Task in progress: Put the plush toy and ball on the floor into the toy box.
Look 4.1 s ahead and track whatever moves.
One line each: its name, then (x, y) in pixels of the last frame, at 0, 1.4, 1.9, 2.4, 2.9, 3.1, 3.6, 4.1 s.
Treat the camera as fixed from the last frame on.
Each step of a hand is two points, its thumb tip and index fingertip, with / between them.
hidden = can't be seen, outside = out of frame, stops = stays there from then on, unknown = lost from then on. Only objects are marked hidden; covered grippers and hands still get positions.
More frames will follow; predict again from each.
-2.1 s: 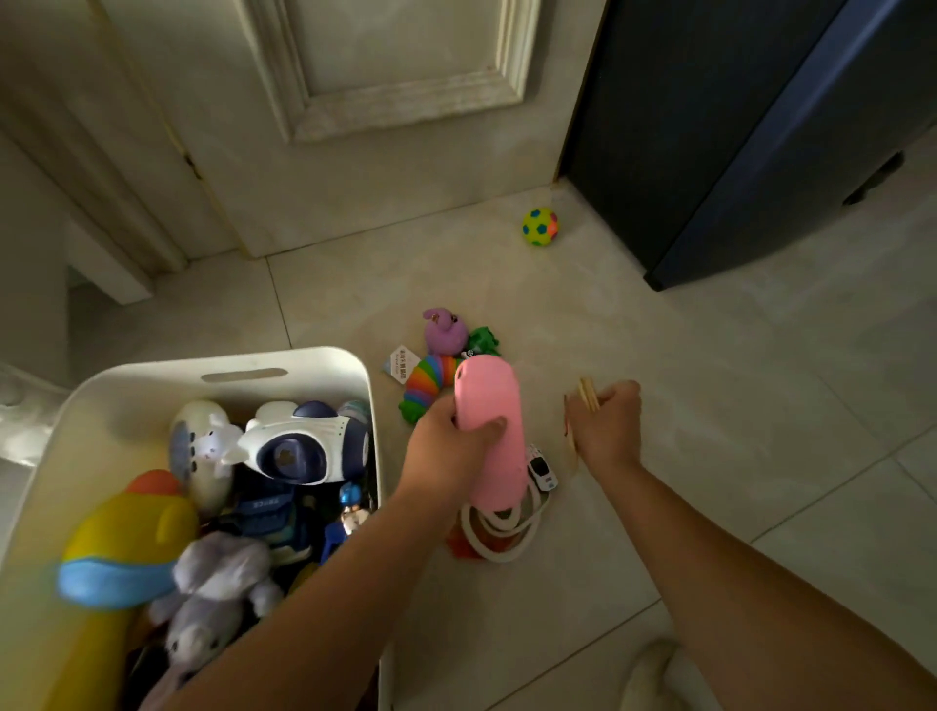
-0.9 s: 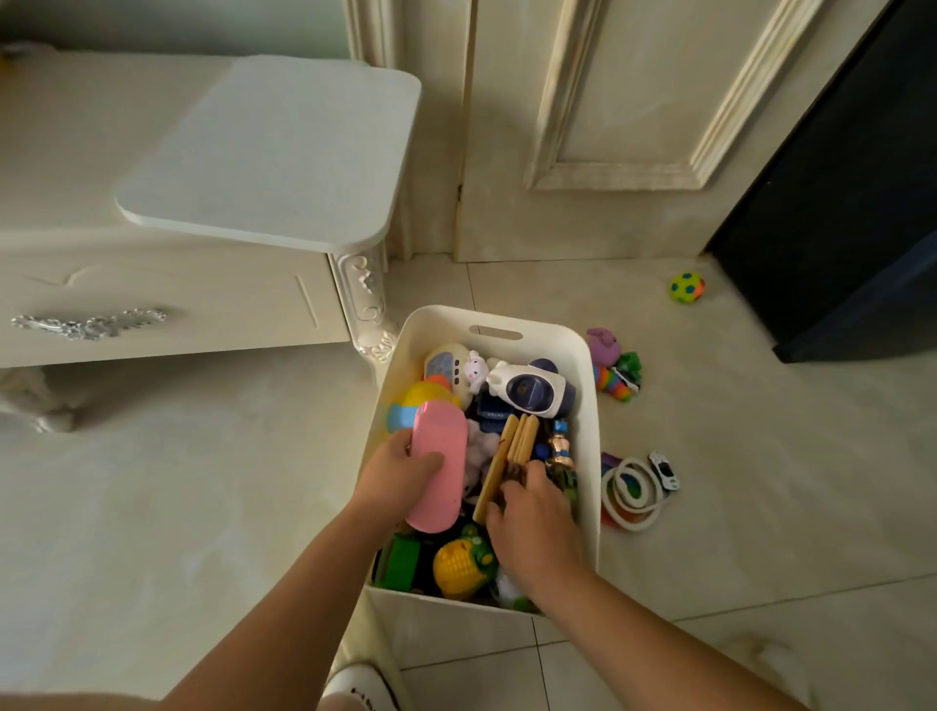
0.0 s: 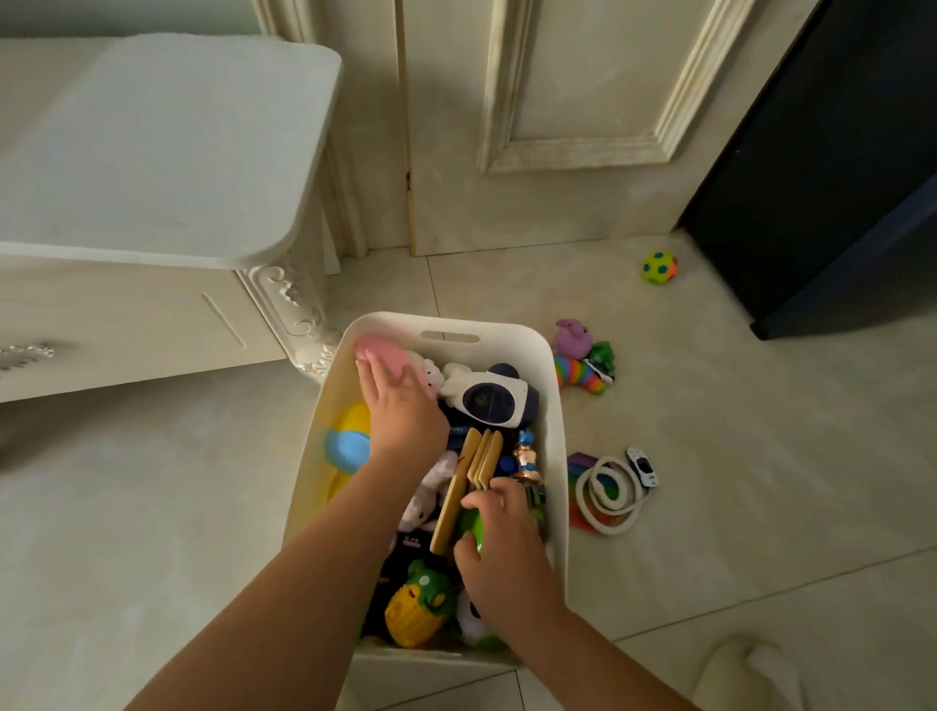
pink plastic case: (384, 361) (400, 378) stops
rainbow slug toy: (581, 375) (588, 368) (583, 388) (631, 374) (595, 392) (463, 452) (385, 548) (390, 533)
purple plush toy: (572, 339) (572, 339) (576, 342) (623, 333) (639, 321) (560, 380) (471, 496) (461, 508)
green toy figure: (602, 356) (602, 356) (611, 363) (626, 374) (650, 392) (572, 455) (523, 570) hidden
left hand: (415, 409)/(409, 379) (577, 371)/(555, 354) (590, 392)/(549, 388) (621, 383)/(601, 361) (577, 437)/(568, 388) (462, 505)/(473, 434) (367, 566)/(383, 509) (371, 584)/(376, 494)
right hand: (462, 518)/(457, 487) (585, 347)/(596, 329) (570, 350)/(588, 341) (610, 339)/(617, 336) (616, 335)/(629, 290) (537, 397)/(549, 366) (454, 512)/(493, 478) (455, 546)/(489, 487)

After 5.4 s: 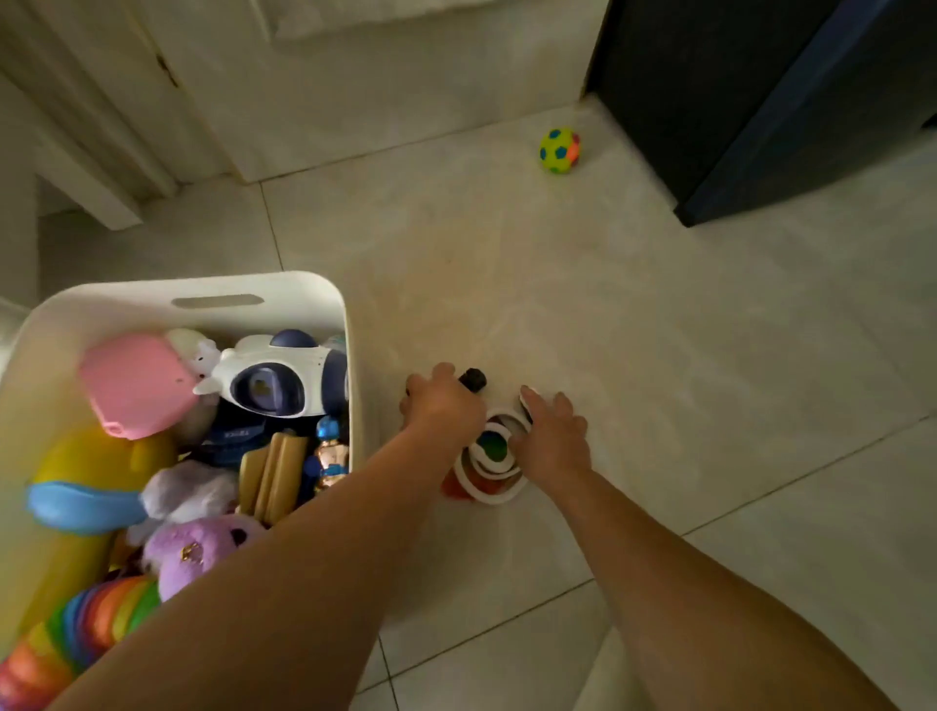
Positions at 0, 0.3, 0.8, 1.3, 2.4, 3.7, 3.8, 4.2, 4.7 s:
white coiled tube: (492, 459) (485, 462) (484, 479) (483, 397) (221, 485) stops
white toy car: (526, 408) (520, 415) (510, 430) (524, 351) (285, 459) (316, 518) stops
rainbow pop-it toy: (471, 469) (471, 469) (478, 482) (445, 385) (184, 450) (163, 432) stops
yellow toy car: hidden (412, 399) (450, 414) (416, 275) (92, 469) (74, 564) stops
left hand: (456, 401)/(447, 367) (457, 423)/(418, 387) (471, 419)/(440, 419) (423, 298)/(407, 276) (109, 487)/(108, 482) (59, 497)/(88, 472) (121, 450)/(153, 434) (395, 373)/(409, 351) (422, 356)/(436, 321)
right hand: (515, 428)/(526, 385) (478, 436)/(504, 393) (488, 442)/(499, 431) (462, 357)/(470, 349) (241, 476)/(252, 426) (294, 407)/(284, 373) (416, 387)/(406, 354) (480, 415)/(466, 375) (473, 387)/(476, 386)

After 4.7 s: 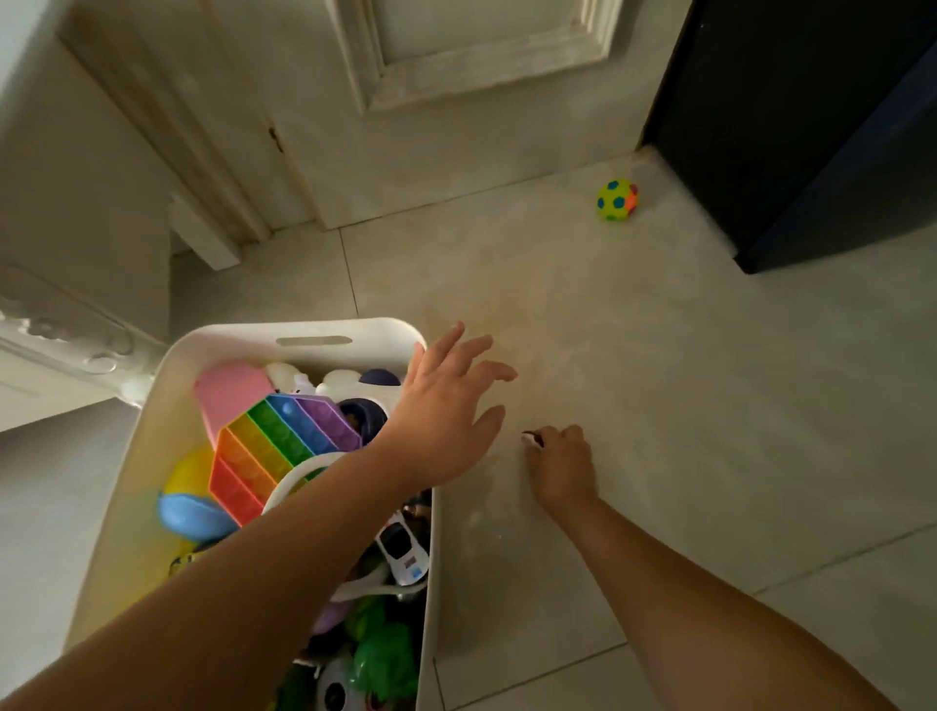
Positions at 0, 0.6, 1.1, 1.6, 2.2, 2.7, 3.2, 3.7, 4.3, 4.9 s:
white coiled tube: (315, 491) (315, 491) (341, 502) (387, 483) (457, 485) (439, 385) stops
rainbow pop-it toy: (278, 452) (278, 452) (239, 476) (202, 515) (294, 493) (267, 319) stops
black toy car: (534, 438) (296, 596) (361, 680) (361, 680) (361, 680) (361, 680) (361, 680) hidden hidden hidden
yellow-green spotted ball: (618, 199) (618, 199) (618, 199) (618, 199) (618, 199) (618, 199) (618, 199) (618, 199) (600, 212) (626, 196)
white toy box: (271, 520) (271, 520) (271, 520) (271, 520) (399, 495) (412, 475) (432, 377) (436, 369) stops
left hand: (496, 400)/(508, 367) (251, 519)/(225, 430) (243, 505)/(247, 466) (225, 526)/(227, 484) (303, 517)/(300, 424) (226, 558)/(245, 491) (261, 341)/(303, 306) (558, 189)/(564, 180) (551, 195)/(556, 202) (543, 199)/(539, 136)
right hand: (533, 428)/(535, 426) (247, 637)/(235, 589) (270, 622)/(295, 517) (344, 558)/(387, 479) (402, 582)/(460, 471) (519, 569)/(536, 474) (497, 389)/(539, 346) (615, 208)/(627, 190) (586, 224)/(600, 202) (614, 187)/(646, 150)

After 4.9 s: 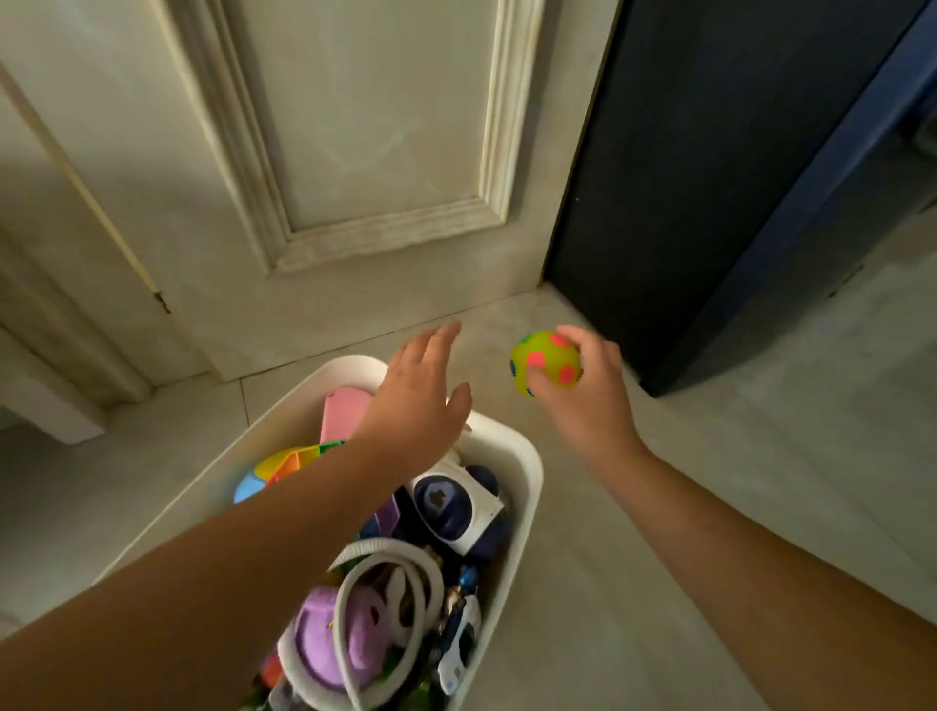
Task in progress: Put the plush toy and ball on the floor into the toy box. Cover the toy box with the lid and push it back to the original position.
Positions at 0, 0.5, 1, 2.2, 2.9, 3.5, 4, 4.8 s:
white coiled tube: (366, 623) (366, 623) (366, 623) (366, 623) (366, 623) (366, 623) (345, 624) (311, 626)
yellow-green spotted ball: (546, 364) (259, 703) (164, 707) stops
white toy box: (344, 564) (344, 564) (350, 579) (316, 682) stops
white box lid: outside outside outside outside outside (102, 364) (394, 495) (329, 374)
left hand: (468, 377)/(457, 315) outside/(146, 649) outside outside unknown
right hand: (535, 360)/(558, 323) outside/(201, 662) (381, 561)/(399, 578) (192, 607)/(211, 633) outside (305, 449)/(396, 438) (512, 481)/(573, 476) (281, 617)/(266, 545)

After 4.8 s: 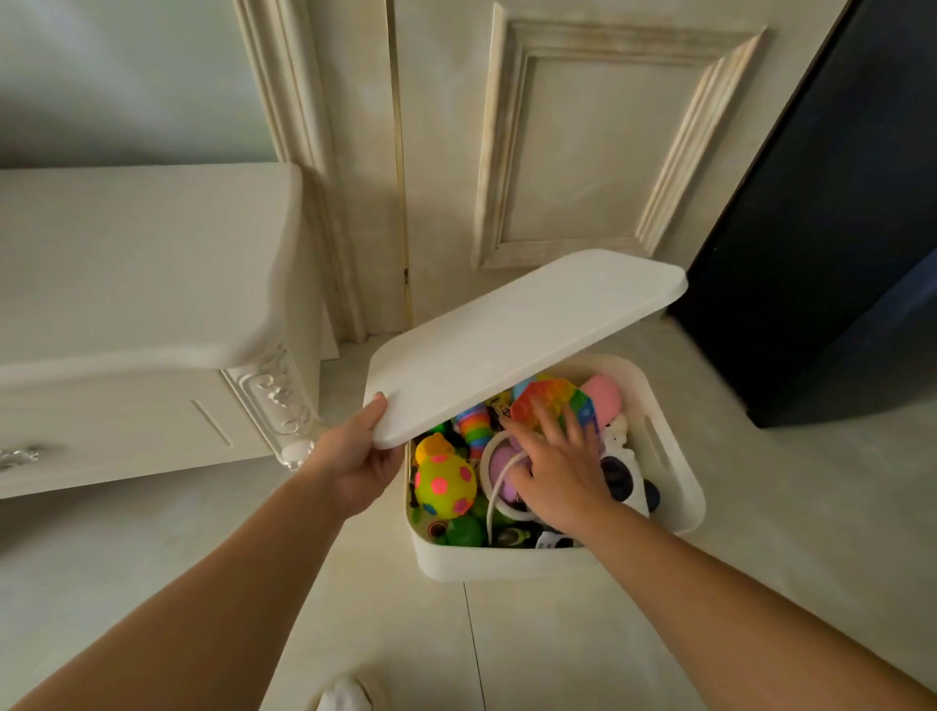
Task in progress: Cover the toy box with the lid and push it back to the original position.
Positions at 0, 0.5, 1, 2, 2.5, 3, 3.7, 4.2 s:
white coiled tube: (512, 478) (530, 485) (549, 468) hidden hidden hidden hidden hidden
yellow-green spotted ball: (445, 485) (445, 485) (473, 476) hidden hidden hidden hidden hidden
white toy box: (545, 472) (545, 472) (545, 472) (545, 472) (545, 472) (547, 480) (527, 407) (502, 349)
white box lid: (520, 340) (522, 388) (527, 367) (540, 445) (531, 441) (534, 447) (522, 382) (496, 323)
left hand: (391, 397)/(403, 409) (379, 411)/(386, 427) (382, 402)/(391, 417) (440, 454)/(411, 511) (422, 460)/(404, 463) (424, 443)/(407, 461) (427, 401)/(408, 411) (419, 338)/(407, 357)
right hand: (510, 458)/(498, 421) (516, 454)/(519, 433) (464, 487)/(466, 448) (670, 473)/(700, 485) (668, 455)/(698, 461) (667, 467)/(685, 461) (593, 405)/(641, 390) (565, 340)/(610, 330)

